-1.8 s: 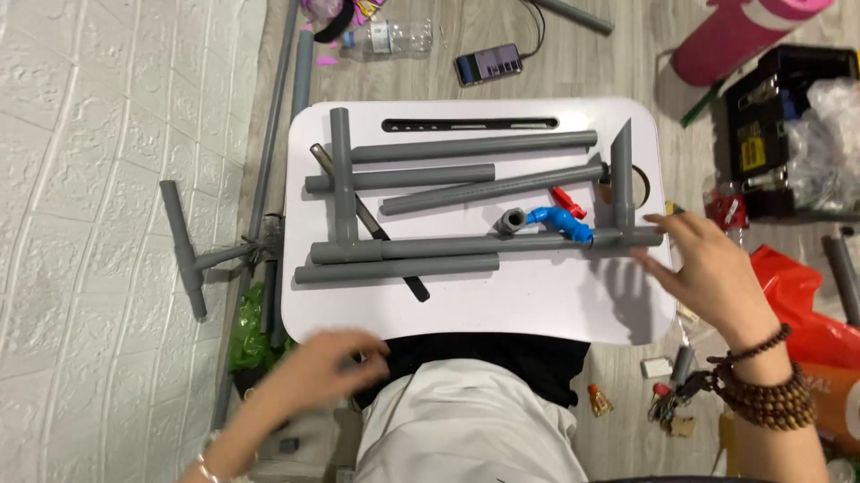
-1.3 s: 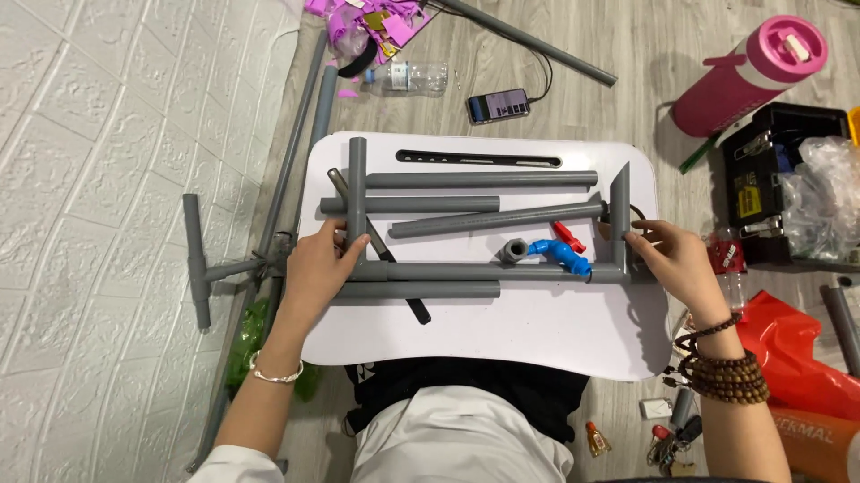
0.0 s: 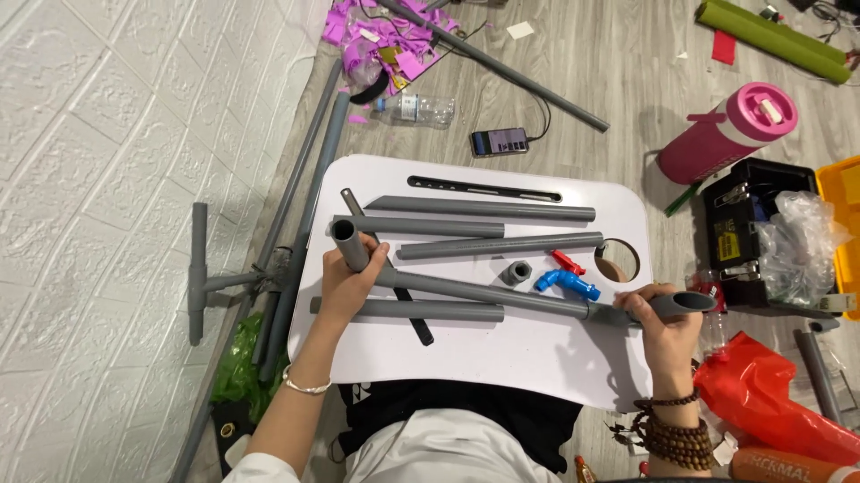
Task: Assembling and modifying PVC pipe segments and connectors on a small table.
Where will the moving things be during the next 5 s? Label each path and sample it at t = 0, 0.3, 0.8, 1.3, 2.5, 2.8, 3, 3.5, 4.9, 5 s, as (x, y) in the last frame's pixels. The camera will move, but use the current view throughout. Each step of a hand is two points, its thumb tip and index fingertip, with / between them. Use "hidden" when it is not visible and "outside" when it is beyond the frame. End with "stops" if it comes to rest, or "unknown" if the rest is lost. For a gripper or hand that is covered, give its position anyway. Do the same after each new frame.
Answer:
gray PVC tee connector: (372, 272) (370, 275) (371, 275) (371, 274) (374, 270) (381, 259) (381, 244) (232, 138) (472, 148) (488, 150)
gray PVC tee connector: (629, 314) (626, 310) (622, 311) (621, 308) (625, 313) (636, 314) (635, 319) (488, 373) (270, 364) (268, 374)
long gray PVC pipe: (497, 295) (492, 295) (490, 293) (490, 291) (494, 293) (507, 288) (509, 281) (394, 278) (330, 275) (340, 276)
short gray PVC pipe with angled tip: (676, 305) (675, 305) (667, 301) (666, 297) (677, 305) (695, 302) (702, 297) (557, 367) (329, 377) (322, 389)
short gray PVC pipe: (351, 244) (345, 247) (344, 250) (344, 247) (350, 240) (372, 217) (380, 187) (436, 23) (582, 288) (546, 301)
left hand: (385, 250)/(380, 258) (381, 244)/(373, 257) (381, 246)/(373, 255) (381, 245)/(374, 253) (388, 240)/(383, 249) (376, 247)/(375, 219) (359, 235)/(325, 209) (248, 146)/(281, 107) (501, 180)/(469, 181) (509, 184)/(477, 179)
right hand: (631, 304)/(639, 299) (626, 281)/(625, 303) (624, 278)/(619, 302) (626, 275)/(619, 296) (639, 276)/(633, 293) (659, 276)/(656, 289) (668, 272)/(667, 285) (562, 362)/(542, 335) (555, 313)/(568, 317) (534, 319)/(546, 310)

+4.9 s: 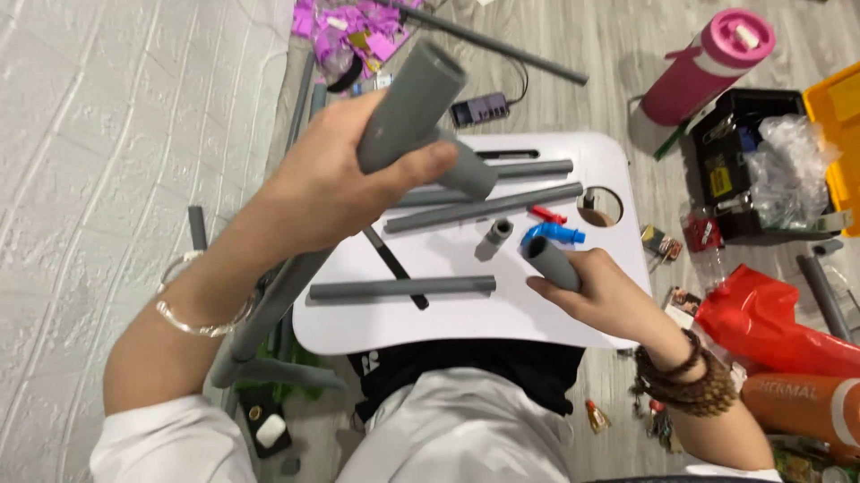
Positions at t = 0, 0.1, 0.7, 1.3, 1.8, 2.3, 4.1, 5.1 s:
gray PVC tee connector: (423, 134) (438, 135) (429, 98) (352, 69) (242, 131) (218, 178) (447, 258) (447, 258)
gray PVC tee connector: (235, 368) (234, 376) (290, 364) (376, 386) (520, 360) (626, 426) (480, 423) (460, 335)
long gray PVC pipe: (296, 275) (304, 275) (329, 260) (362, 258) (389, 277) (464, 364) hidden (584, 243)
short gray PVC pipe with angled tip: (302, 376) (294, 388) (348, 363) (429, 383) (563, 320) (677, 363) (455, 342) (381, 303)
short gray PVC pipe: (554, 264) (521, 281) (505, 286) (533, 295) stops
left hand: (454, 163)/(426, 168) (461, 166)/(433, 165) (432, 100)/(430, 118) (328, 53)/(373, 68) (216, 147)/(267, 91) (206, 199)/(233, 162) (484, 443)/(465, 437) (458, 343)/(457, 316)
right hand: (531, 291)/(544, 294) (513, 301)/(524, 290) (521, 306)/(522, 271) (470, 358)/(476, 307) (452, 342)/(457, 340) (553, 417)/(545, 391) (821, 398)/(807, 414) (601, 315)/(624, 293)

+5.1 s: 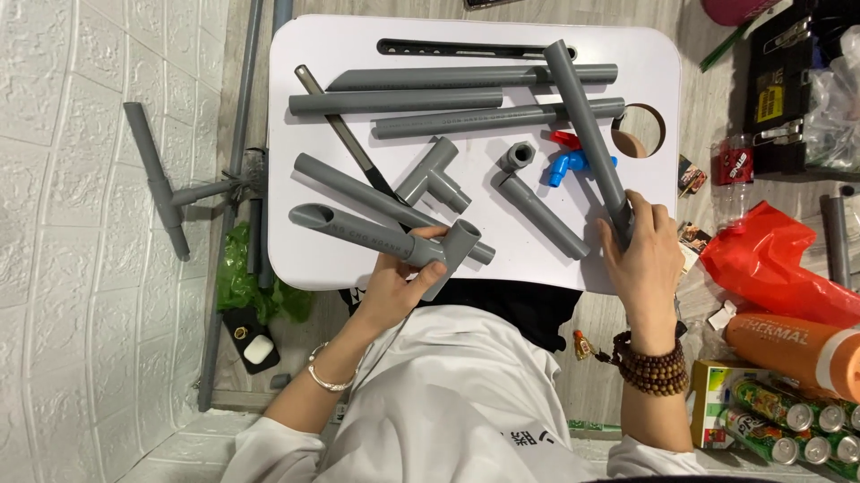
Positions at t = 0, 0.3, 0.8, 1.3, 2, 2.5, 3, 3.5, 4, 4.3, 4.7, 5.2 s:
gray PVC tee connector: (431, 173) (431, 173) (431, 173) (431, 173) (441, 167) (461, 166) (416, 150) (410, 180) (396, 212) (388, 213) (362, 216) (360, 217)
gray PVC tee connector: (446, 255) (455, 271) (482, 320) (560, 272) (527, 231) (539, 217) (518, 207) (560, 161) (581, 180) (583, 187) (552, 169) (532, 173)
long gray PVC pipe: (591, 141) (596, 164) stops
short gray PVC pipe with angled tip: (352, 228) (347, 292) (377, 314) (327, 176) (371, 162) (190, 321) stops
left hand: (444, 265)/(442, 233) (460, 297)/(454, 240) (394, 300)/(408, 336) (381, 171)/(335, 148) (445, 175)/(420, 162) (454, 170)/(445, 151) (415, 156)/(409, 133) (446, 200)/(418, 134) (473, 242)/(450, 181) (465, 243)/(447, 184) (405, 212)/(432, 151) (366, 149)/(402, 114)
right hand: (602, 222)/(631, 196) (532, 286)/(545, 246) (479, 328)/(465, 308) (547, 268)/(558, 259) (501, 239)/(518, 220) (522, 222)/(528, 195) (510, 209)/(517, 189) (531, 186)/(527, 130) (546, 208)/(555, 140) (527, 210)/(551, 144) (515, 176)/(531, 143) (505, 149)/(526, 99)

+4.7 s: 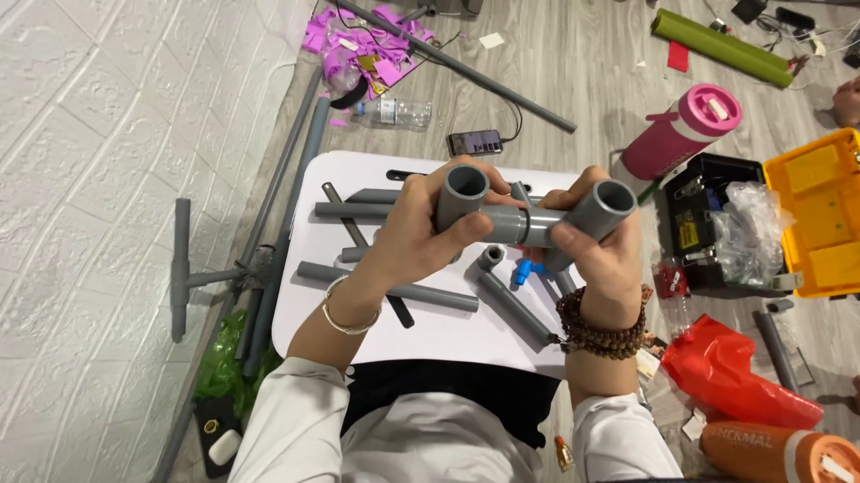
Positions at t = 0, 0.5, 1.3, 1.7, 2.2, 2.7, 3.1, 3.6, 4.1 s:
gray PVC tee connector: (470, 215) (462, 221) (478, 199) (476, 213) (473, 232) (461, 267) (484, 299) (476, 302) (472, 315)
gray PVC tee connector: (578, 227) (565, 226) (583, 225) (582, 229) (585, 242) (569, 292) (573, 306) (561, 329) (540, 327)
left hand: (494, 220)/(507, 194) (474, 181)/(486, 173) (509, 182)/(493, 182) (518, 206)/(487, 203) (508, 215)/(477, 228) (486, 242)/(466, 264) (506, 278)/(484, 299) (503, 287)/(482, 306) (516, 350)/(488, 346)
right hand: (552, 229)/(563, 209) (549, 206)/(562, 180) (578, 196)/(592, 178) (555, 201)/(577, 201) (551, 216)/(572, 232) (532, 264)/(557, 278) (543, 284)/(557, 302) (536, 328)/(547, 314) (538, 315)/(526, 325)

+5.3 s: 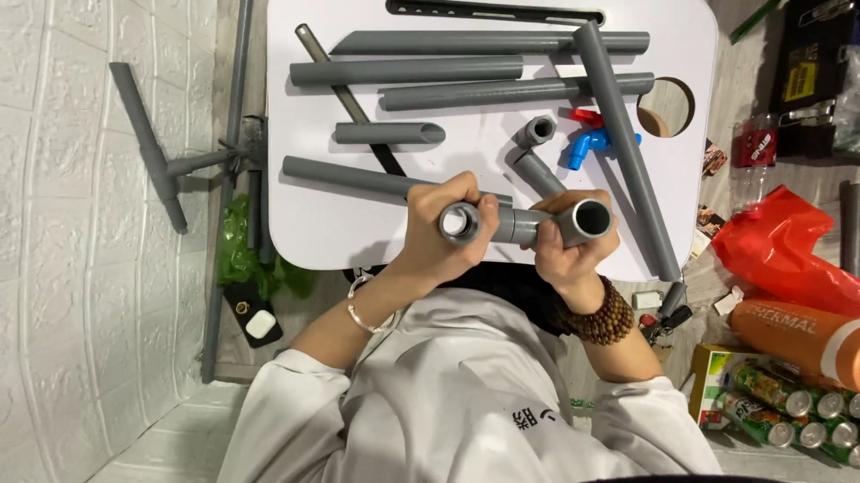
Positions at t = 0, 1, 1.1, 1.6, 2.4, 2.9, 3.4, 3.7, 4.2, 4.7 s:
gray PVC tee connector: (468, 223) (439, 169) (437, 165) (429, 167) (445, 172) (417, 165) (416, 219) (430, 269) (430, 280) (459, 259)
gray PVC tee connector: (571, 225) (515, 170) (510, 169) (500, 169) (478, 174) (475, 163) (496, 222) (516, 268) (505, 284) (538, 262)
left hand: (490, 194)/(461, 229) (476, 185)/(460, 148) (465, 171)/(454, 144) (454, 176)/(440, 129) (459, 118)/(437, 158) (422, 141)/(425, 130) (456, 233)/(446, 203) (462, 258)/(458, 258) (461, 271)/(457, 278) (467, 293)/(458, 241)
right hand: (543, 220)/(554, 210) (496, 183)/(522, 152) (491, 183)/(519, 152) (487, 198)/(512, 135) (477, 134)/(488, 164) (450, 176)/(468, 127) (467, 228)/(477, 205) (487, 255)/(487, 258) (481, 272)/(484, 275) (524, 253)/(514, 245)

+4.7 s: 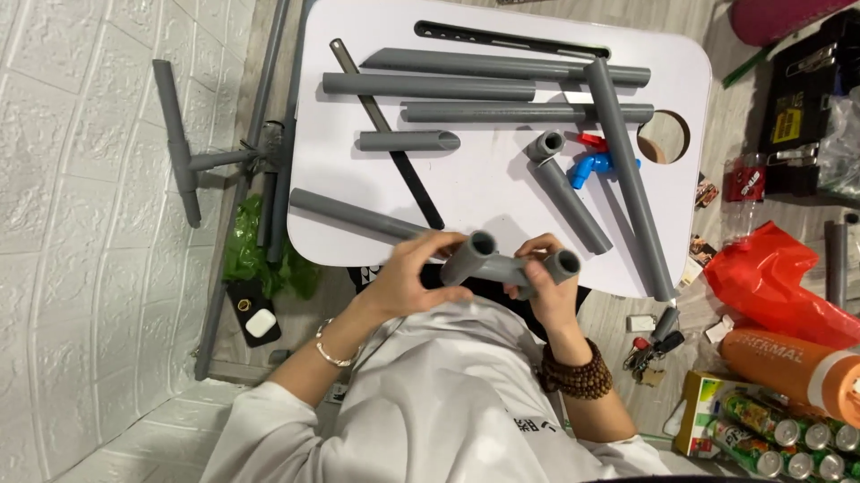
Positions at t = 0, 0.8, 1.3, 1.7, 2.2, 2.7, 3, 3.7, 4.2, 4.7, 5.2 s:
gray PVC tee connector: (469, 260) (556, 198) (550, 205) (554, 185) (510, 194) (540, 69) (584, 46) (665, 65) (471, 244) (473, 246) (465, 251)
gray PVC tee connector: (546, 271) (580, 258) (562, 265) (580, 255) (574, 240) (636, 122) (680, 100) (773, 133) (539, 231) (541, 232) (532, 235)
short gray PVC pipe with angled tip: (408, 141) (408, 141) (408, 141) (408, 141) (408, 141) (408, 141) (408, 141) (408, 141) (408, 141) (371, 148) (339, 150)
medium gray PVC pipe: (383, 225) (403, 220) (404, 225) (412, 233) (429, 299) (419, 226) (425, 207) (418, 123) (399, 81) (418, 80) (412, 79)
medium gray PVC pipe: (427, 87) (427, 87) (427, 87) (427, 87) (427, 87) (427, 87) (427, 87) (427, 87) (427, 87) (414, 102) (399, 112)
left hand: (474, 294)/(470, 243) (434, 226)/(432, 199) (438, 230)/(435, 202) (444, 235)/(442, 205) (455, 278)/(457, 245) (486, 141)/(502, 116) (491, 91)/(543, 125) (451, 118)/(452, 102) (462, 93)/(504, 52) (487, 111)/(518, 76) (452, 126)/(465, 93)
right hand: (532, 261)/(523, 254) (602, 243)/(585, 226) (578, 256)/(565, 230) (588, 249)/(579, 219) (579, 231)/(556, 212) (635, 127)/(629, 96) (698, 93)/(680, 57) (773, 136)/(742, 111) (534, 225)/(524, 204) (533, 227)/(523, 214) (525, 231)/(514, 223)

